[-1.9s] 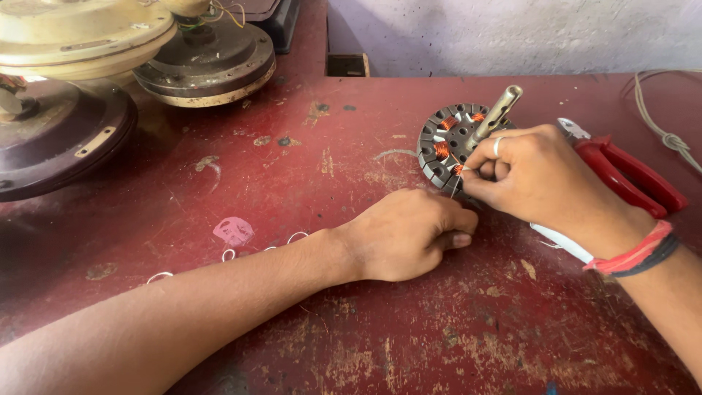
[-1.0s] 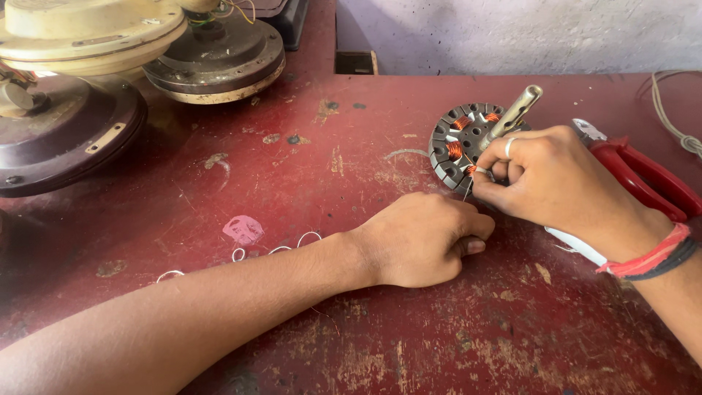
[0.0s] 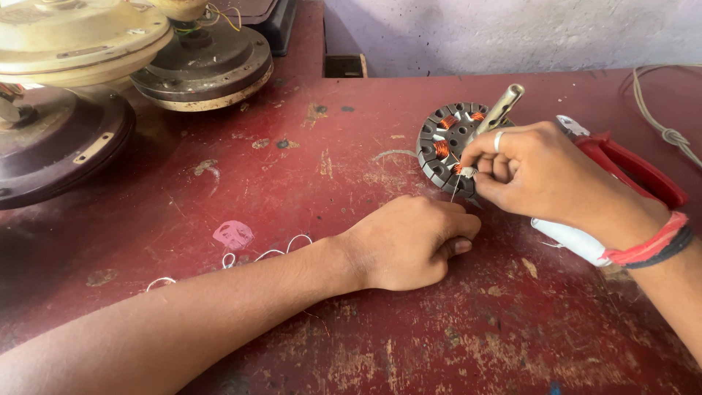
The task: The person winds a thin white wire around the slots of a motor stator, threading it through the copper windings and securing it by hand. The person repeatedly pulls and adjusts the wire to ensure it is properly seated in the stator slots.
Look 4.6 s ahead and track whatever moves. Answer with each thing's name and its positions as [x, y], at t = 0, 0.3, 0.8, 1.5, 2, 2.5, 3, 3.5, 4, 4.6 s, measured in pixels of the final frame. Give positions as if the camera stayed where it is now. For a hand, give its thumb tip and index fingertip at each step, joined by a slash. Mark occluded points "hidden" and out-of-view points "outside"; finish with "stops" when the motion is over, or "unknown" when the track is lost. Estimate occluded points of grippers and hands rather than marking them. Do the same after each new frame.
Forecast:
motor stator with copper coils and shaft: [465, 145] [464, 145] [464, 145] [466, 149] [496, 153] stops
thin white thread: [295, 237] [296, 237] [296, 238] [269, 279] [261, 311] [303, 311] [412, 80] [333, 185] [323, 186] [365, 217]
left hand: [459, 248]/[455, 245] [464, 250]/[459, 244] [456, 253]/[454, 250] [436, 383]/[430, 363] outside [331, 175]/[327, 175] [303, 71]/[313, 78] outside [328, 38]/[330, 36] [420, 160]/[423, 154]
right hand: [479, 177]/[467, 163] [474, 179]/[468, 166] [464, 177]/[465, 167] [481, 148]/[471, 145] [405, 322]/[415, 322] [428, 197]/[410, 178] [561, 102]/[553, 136] outside [516, 100]/[512, 101] [438, 197]/[428, 218]

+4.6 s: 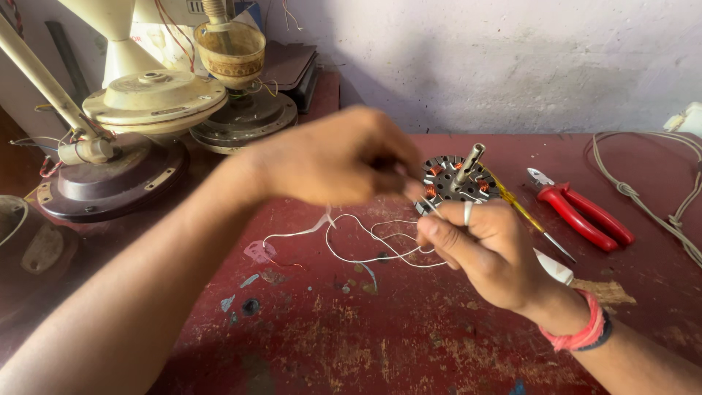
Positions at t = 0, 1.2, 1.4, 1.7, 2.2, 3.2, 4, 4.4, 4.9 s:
thin white thread: [367, 241] [347, 277] [347, 280] [347, 281] [347, 280] [335, 247] [336, 247] [328, 245] [330, 245]
left hand: [411, 195]/[414, 191] [346, 73]/[380, 79] [421, 152]/[450, 165] [435, 171]/[453, 195] [456, 166]/[452, 159] [435, 211]/[430, 218] [428, 205]/[425, 213] [398, 184]/[402, 197] [415, 197]/[416, 215]
right hand: [428, 228]/[421, 246] [419, 222]/[431, 173] [418, 216]/[424, 188] [426, 204]/[430, 198] [484, 160]/[469, 164] [467, 173]/[468, 173] [507, 148]/[511, 150] [465, 235]/[462, 210] [470, 220]/[469, 200]

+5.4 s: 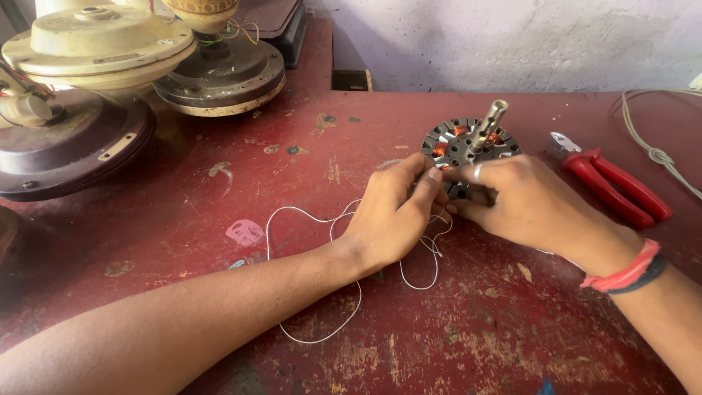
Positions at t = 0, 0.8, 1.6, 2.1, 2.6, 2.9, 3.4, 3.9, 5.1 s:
thin white thread: [327, 222] [325, 222] [403, 238] [410, 239] [407, 240] [406, 240] [392, 242] [393, 240] [323, 219]
left hand: [436, 170]/[440, 188] [416, 168]/[409, 181] [424, 153]/[428, 173] [425, 144]/[434, 170] [419, 137]/[428, 160] [419, 137]/[427, 158] [418, 156]/[420, 169] [429, 167]/[425, 172] [444, 190]/[437, 190]
right hand: [457, 204]/[445, 176] [455, 209]/[457, 198] [457, 215]/[459, 204] [470, 221]/[472, 212] [464, 221]/[463, 210] [461, 223]/[461, 213] [461, 225]/[460, 213] [463, 225]/[464, 216] [483, 150]/[486, 153]

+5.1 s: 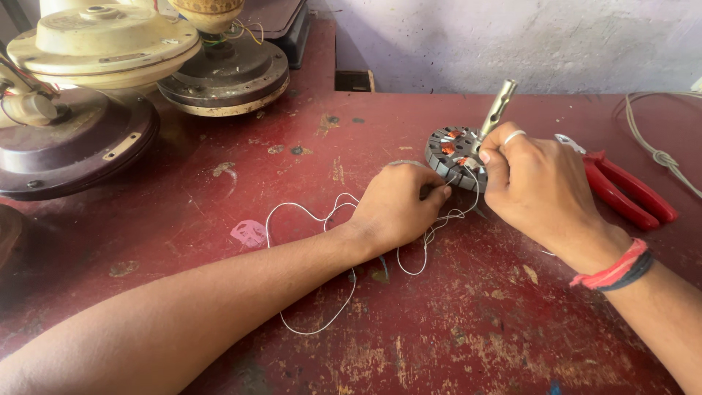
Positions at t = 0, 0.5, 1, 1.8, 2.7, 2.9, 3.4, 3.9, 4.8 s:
thin white thread: [326, 219] [326, 217] [334, 214] [334, 214] [437, 233] [466, 245] [418, 236] [419, 231] [433, 282]
left hand: [447, 191]/[440, 192] [449, 199]/[443, 196] [446, 201]/[441, 198] [439, 175]/[441, 183] [440, 187]/[425, 168] [449, 214]/[441, 185] [403, 162]/[400, 161] [406, 159]/[406, 158] [452, 221]/[450, 186]
right hand: [487, 151]/[490, 154] [500, 149]/[493, 148] [477, 157]/[475, 157] [466, 197]/[458, 168] [415, 318]/[423, 311] [410, 360]/[423, 352] [467, 222]/[448, 201] [457, 211]/[452, 199] unknown

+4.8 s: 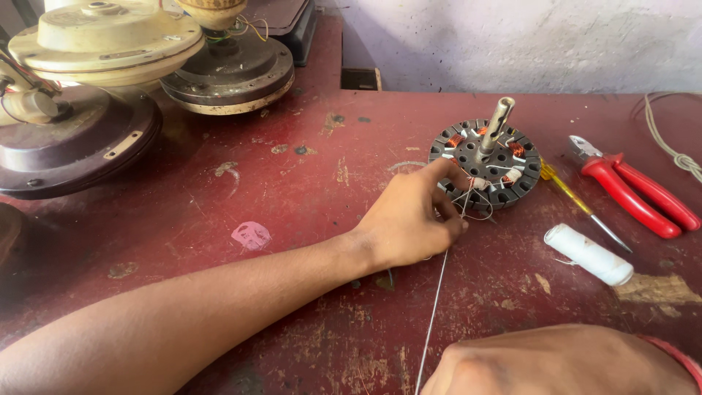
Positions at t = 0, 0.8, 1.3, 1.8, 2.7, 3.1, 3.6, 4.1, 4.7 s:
thin white thread: [439, 287] [429, 302] [405, 315] [381, 344] [380, 359] [379, 358] [377, 341] stops
left hand: [460, 225]/[458, 189] [464, 216]/[463, 192] [447, 189]/[441, 175] [450, 209]/[449, 191] [467, 212]/[460, 195] [442, 213]/[454, 177] [435, 205]/[423, 186] [429, 183]/[427, 178] [450, 206]/[454, 201]

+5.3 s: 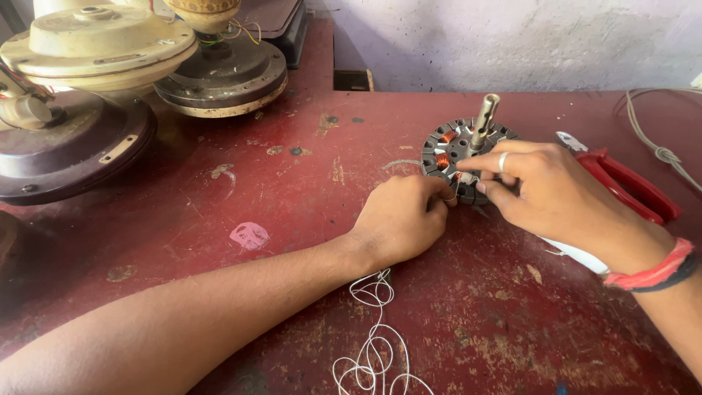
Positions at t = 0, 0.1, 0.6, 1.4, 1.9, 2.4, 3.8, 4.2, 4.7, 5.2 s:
thin white thread: [376, 340] [377, 340] [378, 342] [378, 338] [381, 338] [379, 340] [371, 341] [371, 343] [367, 346] [362, 349]
left hand: [436, 205]/[448, 206] [436, 205]/[449, 205] [437, 208]/[443, 206] [437, 209]/[454, 206] [443, 214]/[450, 211] [440, 216]/[448, 208] [438, 229]/[433, 224] [435, 239]/[427, 234] [432, 234]/[422, 234] [435, 226]/[430, 221]
right hand: [483, 188]/[458, 165] [484, 188]/[458, 169] [483, 185]/[473, 169] [484, 188]/[474, 170] [477, 189]/[473, 176] [484, 189]/[472, 171] [478, 191]/[473, 178] [469, 192]/[469, 176] [473, 186]/[467, 166] [472, 186]/[467, 174]

